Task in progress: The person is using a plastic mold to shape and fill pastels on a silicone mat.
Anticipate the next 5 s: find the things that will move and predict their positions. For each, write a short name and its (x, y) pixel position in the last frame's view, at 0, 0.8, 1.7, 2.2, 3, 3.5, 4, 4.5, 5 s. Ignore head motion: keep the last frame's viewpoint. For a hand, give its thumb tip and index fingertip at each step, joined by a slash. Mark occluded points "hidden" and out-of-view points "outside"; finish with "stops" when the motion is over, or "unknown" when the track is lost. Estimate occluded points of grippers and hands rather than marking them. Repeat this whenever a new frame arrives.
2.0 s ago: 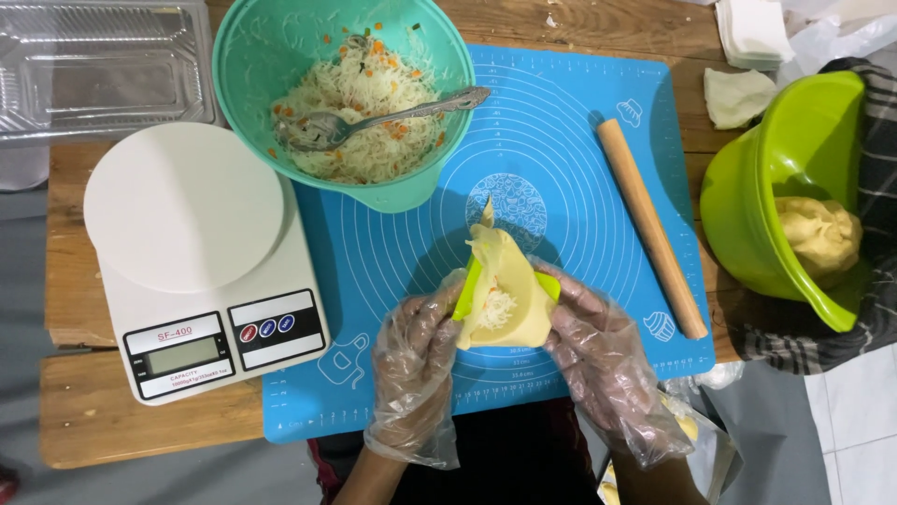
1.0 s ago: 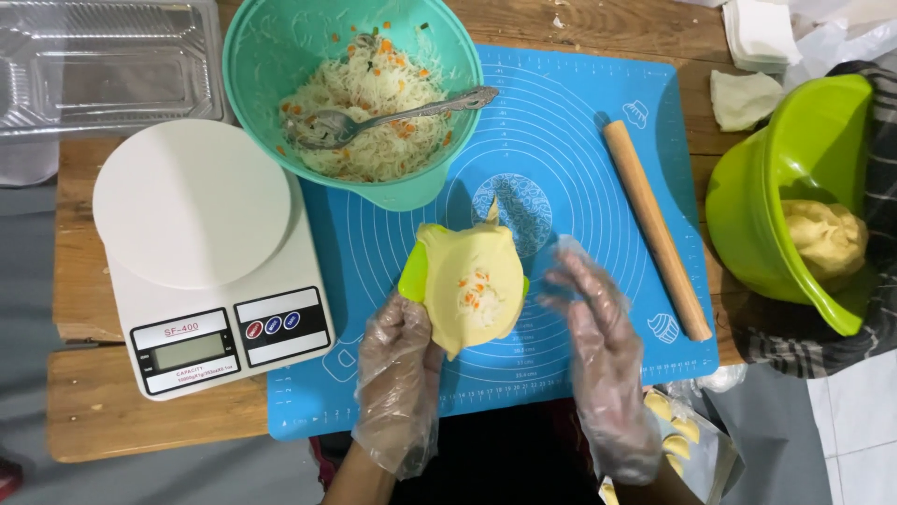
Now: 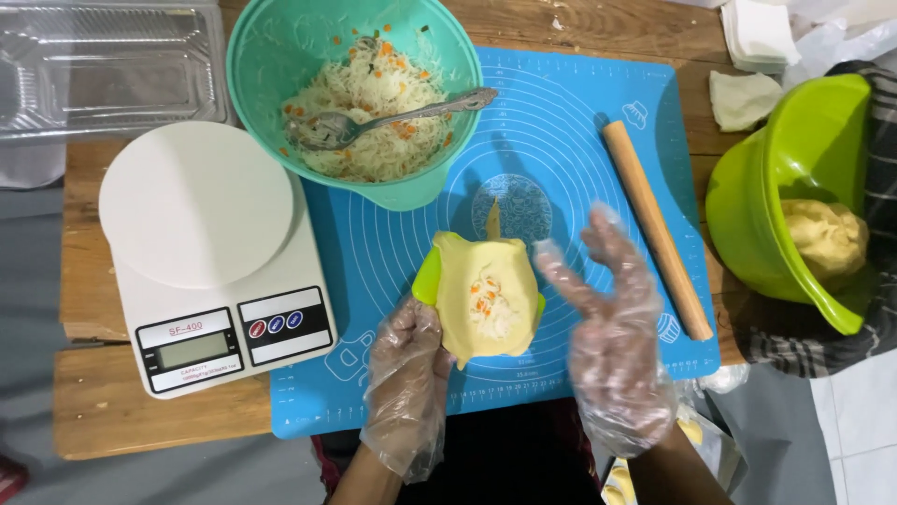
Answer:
lime green plastic pastel mold: (469, 289) (515, 302) (550, 294) (581, 289) (566, 293) (564, 281) (565, 265) (531, 270) (537, 259)
filled pastel dough: (486, 297) (515, 304) (562, 262) (571, 286) (554, 287) (554, 274) (553, 257) (513, 254) (531, 255)
left hand: (432, 308)/(436, 283) (460, 330)/(467, 289) (550, 330)/(560, 308) (524, 312)/(531, 286) (539, 340)/(532, 335) (540, 352)/(543, 341) (542, 368)/(534, 346) (543, 284)/(485, 232) (568, 275)/(527, 250)
right hand: (586, 321)/(582, 227) (567, 320)/(551, 279) (584, 315)/(556, 273) (617, 259)/(577, 250) (603, 257)/(582, 277) (605, 251)/(581, 249) (606, 235)/(587, 216) (557, 246)/(539, 217) (593, 177)/(530, 229)

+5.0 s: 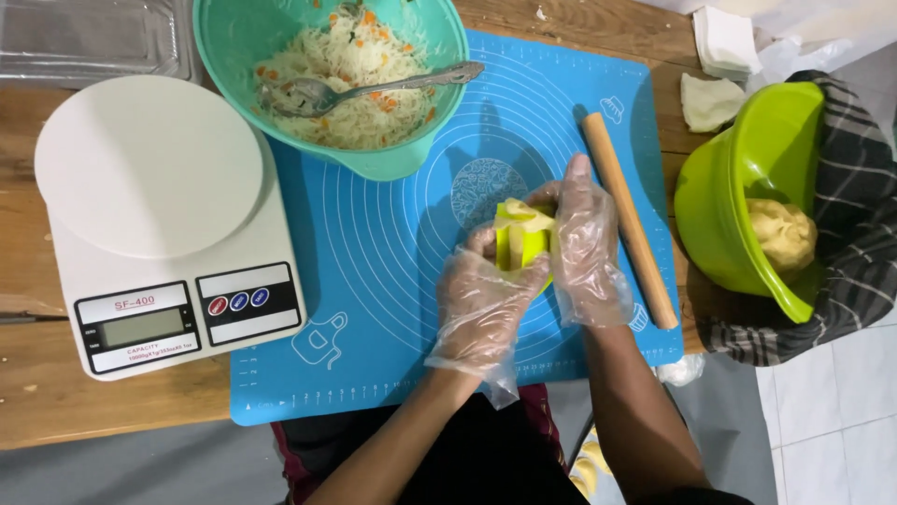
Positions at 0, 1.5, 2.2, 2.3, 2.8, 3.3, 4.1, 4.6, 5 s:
lime green plastic pastel mold: (523, 241) (533, 258) (549, 263) (553, 265) (557, 282) (556, 292) (555, 291) (543, 276) (541, 275)
filled pastel dough: (517, 237) (520, 250) (533, 250) (538, 254) (541, 272) (542, 284) (539, 285) (517, 268) (523, 266)
dough trimmings: hidden hidden hidden hidden (585, 220) (600, 225) (593, 235) (595, 241) (588, 241)
left hand: (554, 258)/(512, 234) (553, 277)/(488, 200) (568, 278)/(504, 199) (569, 283)/(502, 197) (553, 312)/(517, 196) (553, 330)/(533, 206) (552, 332)/(532, 210) (546, 313)/(528, 204) (547, 308)/(525, 210)
right hand: (583, 159)/(517, 212) (551, 233)/(548, 190) (570, 200)/(564, 189) (577, 187)/(574, 171) (597, 191)/(588, 180) (614, 223)/(600, 204) (587, 236)/(579, 234) (594, 247)/(579, 222) (567, 270)/(561, 240)

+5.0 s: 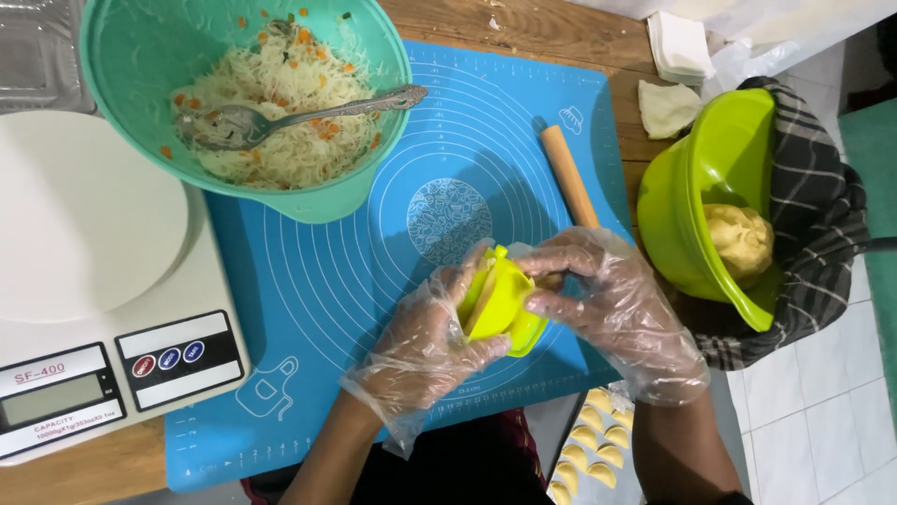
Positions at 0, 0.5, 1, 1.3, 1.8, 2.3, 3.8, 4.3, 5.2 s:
lime green plastic pastel mold: (502, 303) (497, 291) (492, 290) (491, 288) (489, 293) (487, 286) (473, 305) (474, 308) (442, 277)
filled pastel dough: (484, 295) (473, 281) (472, 282) (472, 283) (471, 283) (472, 279) hidden hidden hidden
dough trimmings: (547, 268) (538, 267) (533, 264) (529, 261) hidden hidden hidden hidden (476, 317)
left hand: (509, 338)/(483, 234) (501, 322)/(475, 232) (499, 315)/(467, 238) (494, 311)/(462, 234) (494, 314)/(463, 236) (505, 310)/(462, 247) (471, 335)/(486, 259) (476, 340)/(486, 254) (446, 284)/(450, 227)
right hand: (526, 302)/(518, 270) (549, 262)/(542, 254) (533, 271)/(525, 260) (538, 254)/(534, 248) (527, 279)/(518, 266) (523, 274)/(533, 275) (513, 306)/(507, 303) (512, 300)/(500, 301) (471, 338)/(500, 290)

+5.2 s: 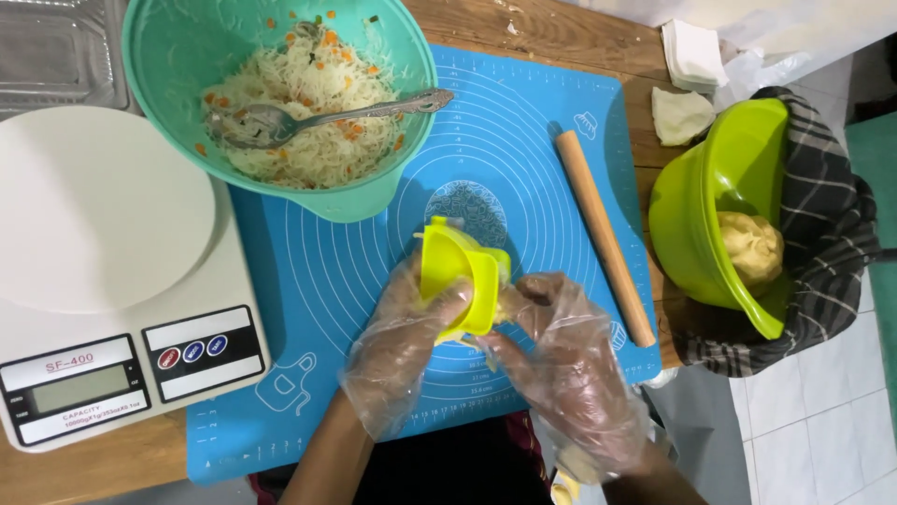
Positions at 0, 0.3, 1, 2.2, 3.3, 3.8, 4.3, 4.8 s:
lime green plastic pastel mold: (461, 278) (445, 268) (438, 265) (420, 259) (515, 288) (533, 281) (563, 310) (669, 310)
filled pastel dough: hidden hidden hidden hidden (507, 295) (520, 286) (553, 310) (672, 324)
dough trimmings: (493, 317) (451, 337) (450, 326) (495, 324) hidden hidden hidden hidden
left hand: (467, 284)/(468, 228) (445, 267)/(440, 223) (439, 265)/(426, 223) (431, 264)/(404, 217) (525, 293)/(495, 278) (562, 312)/(521, 263) (533, 271)/(529, 270) (511, 272)/(507, 284)
right hand: (488, 338)/(517, 291) (455, 363)/(448, 357) (442, 334)/(455, 323) (488, 331)/(482, 324) (555, 210)/(505, 245) (606, 205)/(544, 238) (577, 214)/(542, 247) (677, 216)/(649, 259)

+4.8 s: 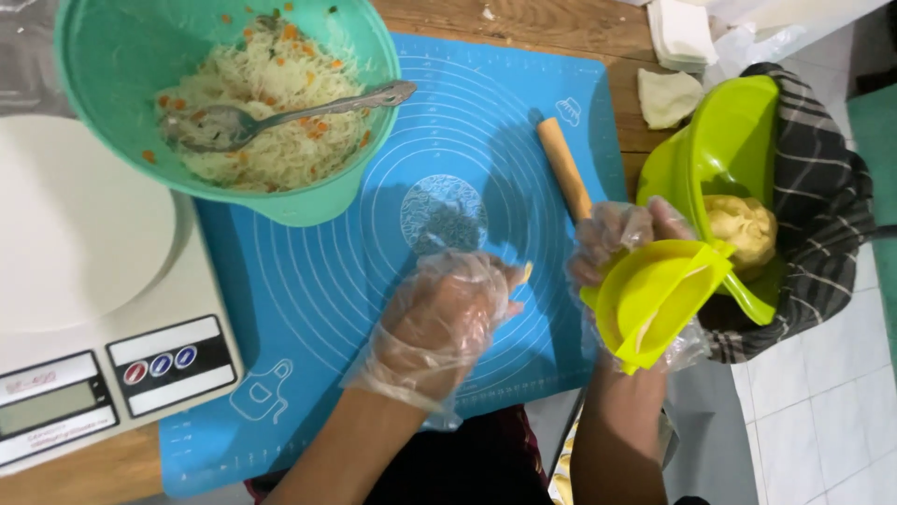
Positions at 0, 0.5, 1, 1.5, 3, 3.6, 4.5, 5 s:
lime green plastic pastel mold: (656, 300) (625, 291) (600, 281) (583, 266) (480, 245) (460, 254) (510, 281) (532, 304)
filled pastel dough: (659, 314) (622, 291) (592, 279) (578, 264) (499, 250) (496, 259) (495, 283) (516, 318)
dough trimmings: hidden hidden hidden (494, 294) (487, 320) stops
left hand: (492, 267)/(490, 279) (519, 288)/(501, 296) (503, 286)/(492, 296) (515, 309)/(493, 305) (477, 259)/(447, 196) (432, 224)/(443, 234) (525, 302)/(485, 249) (529, 311)/(507, 278)
right hand: (662, 202)/(634, 248) (643, 201)/(620, 241) (636, 192)/(618, 210) (632, 198)/(615, 207) (517, 259)/(518, 224) (528, 245)/(525, 216) (587, 231)/(512, 249) (581, 345)/(569, 239)

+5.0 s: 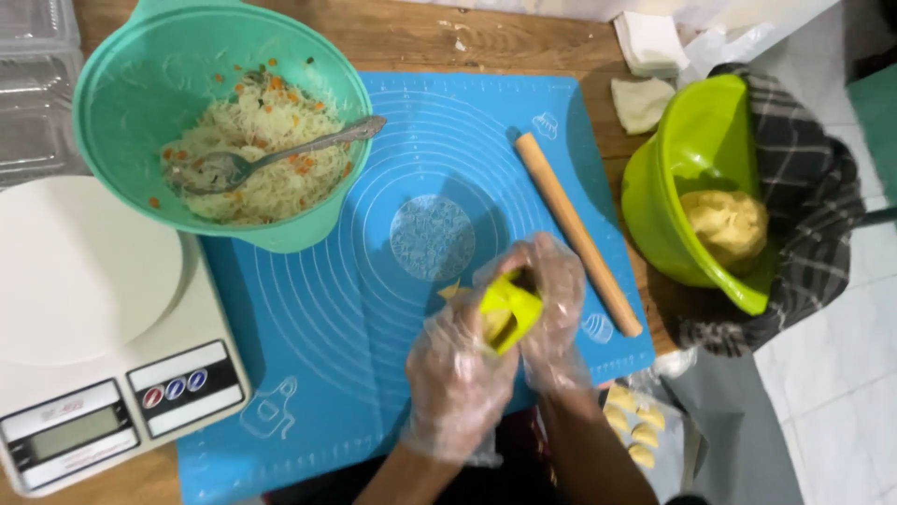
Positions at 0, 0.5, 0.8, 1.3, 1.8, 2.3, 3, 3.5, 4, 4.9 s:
lime green plastic pastel mold: (509, 310) (467, 277) (464, 278) (447, 282) (441, 287) (477, 291) (514, 324) (474, 291) (455, 267) (515, 268)
filled pastel dough: (495, 324) (484, 309) (478, 300) (468, 285) (477, 288) (486, 306) (500, 330) hidden hidden hidden
left hand: (511, 317)/(486, 287) (489, 300)/(414, 215) (501, 317)/(425, 229) (433, 271)/(439, 227) (391, 282)/(420, 274) (462, 321)/(422, 229) (518, 339)/(496, 295) (479, 300)/(427, 242) (477, 309)/(410, 235) (509, 291)/(535, 277)
right hand: (556, 345)/(532, 245) (502, 259)/(481, 239) (500, 271)/(485, 245) (505, 266)/(496, 237) (502, 265)/(486, 242) (486, 294)/(481, 248) (552, 240)/(506, 276) (529, 230)/(478, 250) (491, 266)/(472, 241) (528, 246)/(491, 246)

